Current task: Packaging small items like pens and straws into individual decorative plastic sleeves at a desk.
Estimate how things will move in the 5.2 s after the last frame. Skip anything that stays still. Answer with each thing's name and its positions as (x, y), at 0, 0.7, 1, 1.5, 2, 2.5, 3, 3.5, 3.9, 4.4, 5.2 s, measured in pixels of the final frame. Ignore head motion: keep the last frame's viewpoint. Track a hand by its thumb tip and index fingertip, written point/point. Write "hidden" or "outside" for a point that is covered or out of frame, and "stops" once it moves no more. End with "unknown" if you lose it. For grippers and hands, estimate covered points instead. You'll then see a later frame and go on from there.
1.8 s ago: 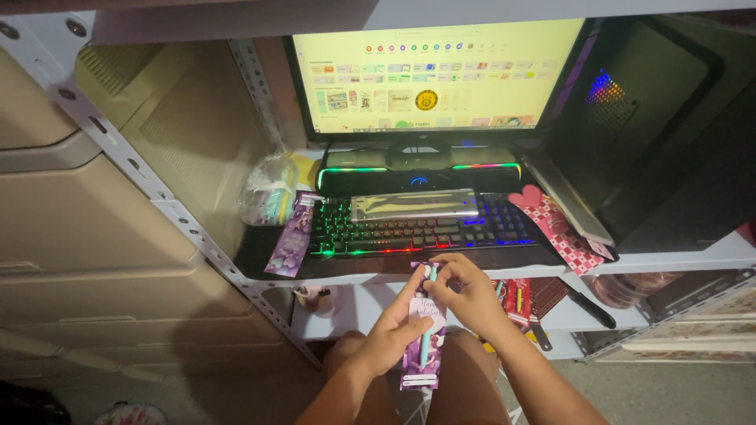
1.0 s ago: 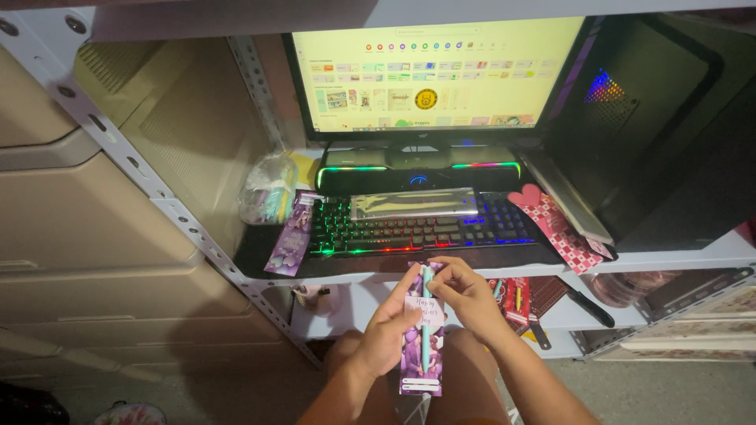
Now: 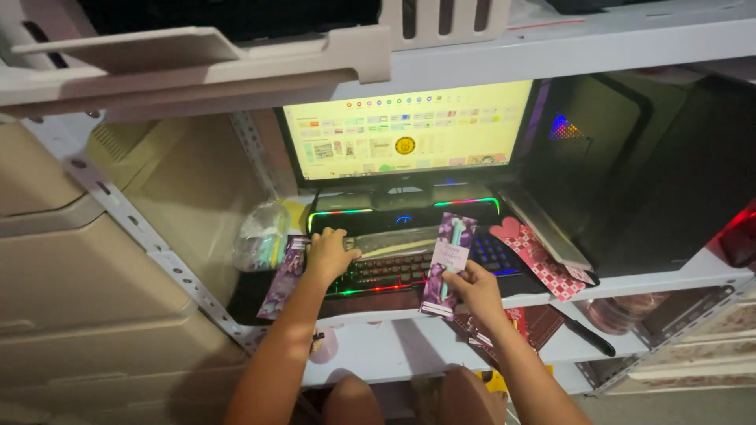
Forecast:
purple Valentine card with teal pen: (449, 264) (449, 267) (449, 266) (449, 268) (448, 268) (449, 268) (449, 268) (450, 270) (458, 270) (475, 277) (494, 270)
clear plastic sleeve: (396, 242) (393, 241) (392, 241) (392, 235) (392, 238) (394, 236) (394, 234) (386, 233) (391, 296) (393, 338) (424, 342)
left hand: (359, 253)/(344, 234) (345, 232)/(345, 230) (347, 241)/(347, 242) (348, 226)/(346, 225) (348, 224)/(346, 222) (348, 220)/(348, 222) (350, 220)/(347, 220) (357, 209)/(366, 207) (369, 263)/(393, 267) (403, 314)/(396, 317) (432, 303)/(411, 311)
right hand: (440, 274)/(444, 266) (445, 275)/(447, 266) (443, 276)/(446, 267) (442, 275)/(446, 268) (443, 274)/(446, 267) (443, 274)/(447, 269) (443, 275)/(446, 269) (446, 274)/(448, 270) (455, 274)/(455, 267) (472, 283)/(470, 270) (491, 285)/(496, 277)

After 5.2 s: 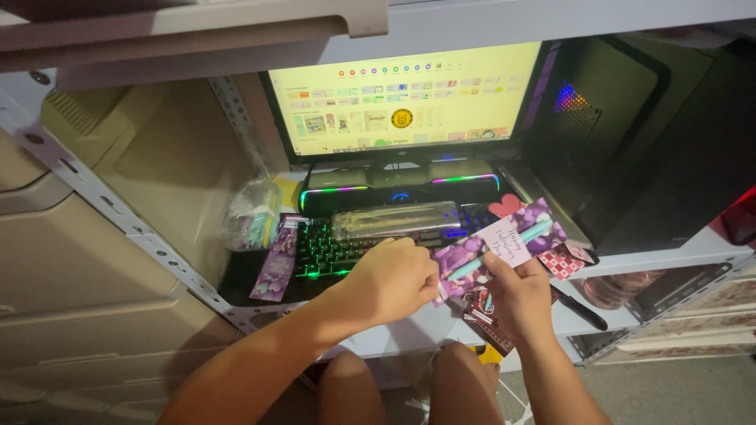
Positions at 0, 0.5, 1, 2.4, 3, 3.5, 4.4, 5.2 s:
purple Valentine card with teal pen: (496, 250) (473, 267) (458, 276) (446, 289) (444, 287) (430, 310) (431, 318) (432, 307)
clear plastic sleeve: (423, 325) (423, 343) (412, 353) (409, 356) (409, 355) (413, 353) (417, 348) (430, 314)
left hand: (432, 286)/(410, 294) (441, 307)/(422, 298) (446, 306)/(425, 296) (448, 297)/(432, 290) (442, 291)/(430, 286) (442, 290)/(432, 285) (438, 279)/(430, 280) (448, 254)/(435, 255)
right hand: (493, 265)/(498, 257) (465, 273)/(465, 253) (455, 286)/(451, 265) (470, 266)/(489, 218) (463, 276)/(479, 218) (464, 271)/(450, 257) (456, 260)/(451, 250) (458, 279)/(455, 264)

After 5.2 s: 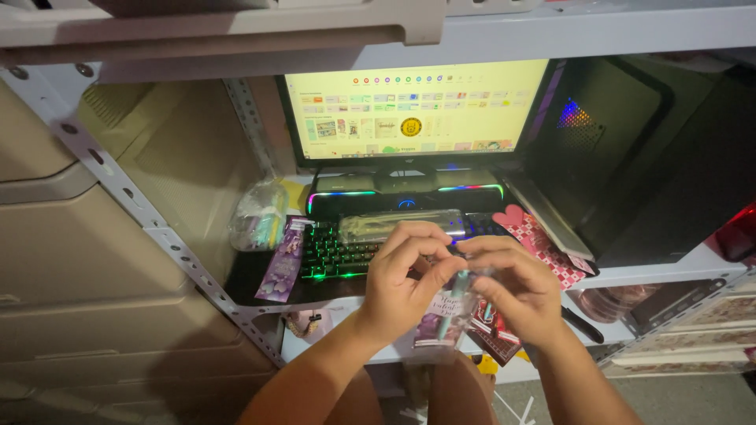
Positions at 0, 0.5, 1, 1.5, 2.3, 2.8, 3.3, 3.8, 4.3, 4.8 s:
purple Valentine card with teal pen: (445, 307) (462, 322) (443, 332) (430, 339) (444, 309) (436, 340) (442, 337) (430, 348) (438, 345) (427, 338)
clear plastic sleeve: (443, 314) (462, 316) (446, 323) (434, 326) (447, 294) (437, 327) (442, 332) (431, 345) (438, 342) (428, 336)
left hand: (463, 256)/(450, 257) (474, 253)/(464, 259) (467, 245)/(456, 252) (458, 235)/(446, 249) (443, 274)/(425, 245) (422, 295)/(419, 303) (414, 297)/(433, 299) (439, 319)/(442, 317) (440, 321)/(439, 322) (438, 324)/(436, 323)
right hand: (470, 281)/(467, 267) (503, 275)/(495, 279) (487, 273)/(487, 272) (472, 263)/(464, 263) (463, 267)/(458, 265) (462, 298)/(454, 300) (453, 312)/(449, 313) (442, 321)/(443, 327) stops

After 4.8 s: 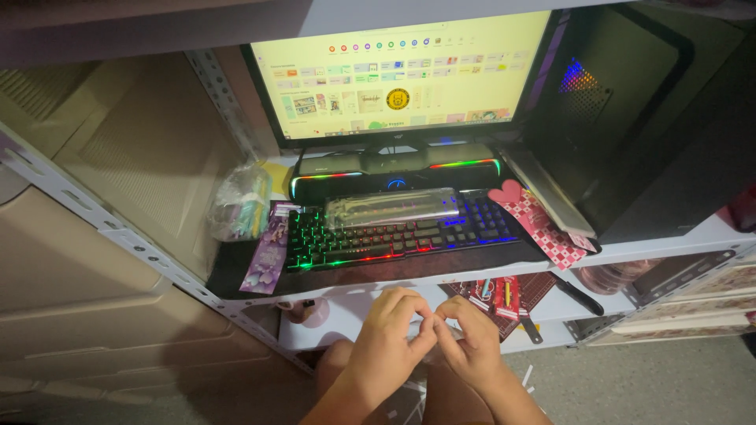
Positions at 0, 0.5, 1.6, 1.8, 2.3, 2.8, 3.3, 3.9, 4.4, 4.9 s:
purple Valentine card with teal pen: (417, 334) (416, 336) hidden hidden (415, 348) (417, 350) (430, 359) (422, 353) (418, 354) (434, 358)
clear plastic sleeve: (418, 332) (417, 334) (427, 337) (423, 337) (417, 343) (420, 345) (431, 355) (424, 350) (420, 350) (434, 355)
left hand: (428, 319)/(426, 319) (431, 321)/(432, 314) (436, 332)/(431, 329) (433, 333)/(429, 330) (440, 333)/(438, 329) (440, 336)/(437, 335) (433, 334)/(436, 340) (447, 346)/(444, 339) (441, 347)/(440, 338) (439, 345)/(451, 341)
right hand: (436, 318)/(438, 323) (436, 321)/(436, 323) (440, 331)/(439, 330) (438, 330)/(437, 331) (438, 333)/(440, 328) (438, 338)/(442, 334) (441, 341)/(442, 340) (448, 345)/(450, 337) (450, 334)/(451, 325) (459, 335)/(457, 330)

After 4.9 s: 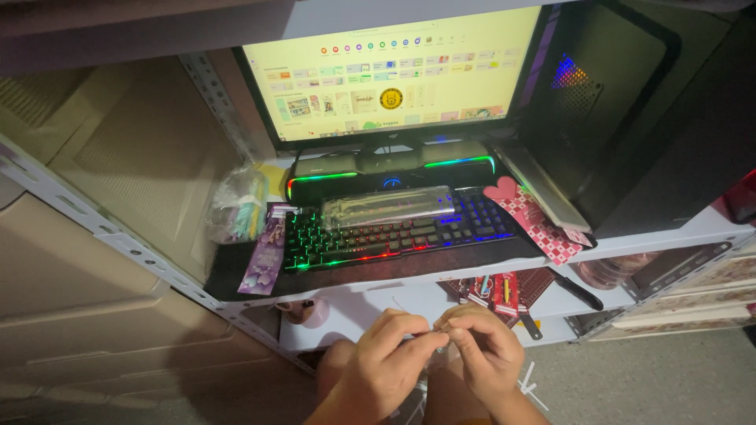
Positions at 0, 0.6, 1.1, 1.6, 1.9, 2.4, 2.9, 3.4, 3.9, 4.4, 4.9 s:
purple Valentine card with teal pen: (430, 353) (430, 353) (419, 350) hidden hidden hidden hidden (445, 342) hidden hidden hidden
clear plastic sleeve: (430, 349) (432, 348) (420, 347) hidden hidden hidden hidden (445, 339) hidden hidden hidden
left hand: (434, 339)/(445, 335) (430, 349)/(446, 346) (446, 339)/(449, 334) (439, 334)/(446, 341) (441, 336)/(442, 345) (432, 336)/(435, 344) (428, 347)/(430, 348) (422, 345)/(424, 344) (448, 339)/(451, 336) (449, 336)/(445, 339) (441, 337)/(437, 338)
right hand: (454, 329)/(452, 324) (457, 332)/(454, 326) (454, 343)/(448, 332) (455, 339)/(451, 329) (452, 340)/(449, 331) (445, 341)/(447, 332) (447, 343)/(446, 333) (458, 329)/(459, 325) (451, 338)/(454, 331) stops

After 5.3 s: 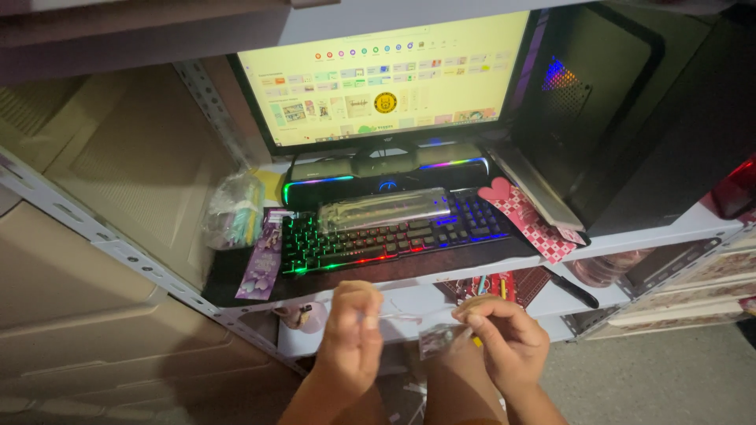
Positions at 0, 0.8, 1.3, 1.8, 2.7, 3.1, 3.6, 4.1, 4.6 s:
purple Valentine card with teal pen: (439, 341) (441, 325) (421, 349) (411, 350) (415, 353) (416, 353) (411, 351) (414, 338) (405, 362)
clear plastic sleeve: (441, 336) (441, 320) (423, 342) (416, 338) (419, 343) (420, 342) (416, 340) (415, 331) (404, 356)
left hand: (369, 319)/(376, 315) (335, 348)/(335, 327) (410, 318)/(408, 324) (403, 317)/(402, 324) (404, 320)/(402, 326) (405, 319)/(402, 327) (398, 319)/(398, 325) (398, 308)/(400, 312) (393, 284)/(404, 305)
right hand: (473, 316)/(471, 317) (461, 293)/(460, 295) (454, 303)/(452, 303) (467, 297)/(462, 304) (460, 302)/(454, 309) (461, 308)/(452, 309) (469, 302)/(464, 309) (436, 321)/(454, 316) (416, 350)/(389, 332)

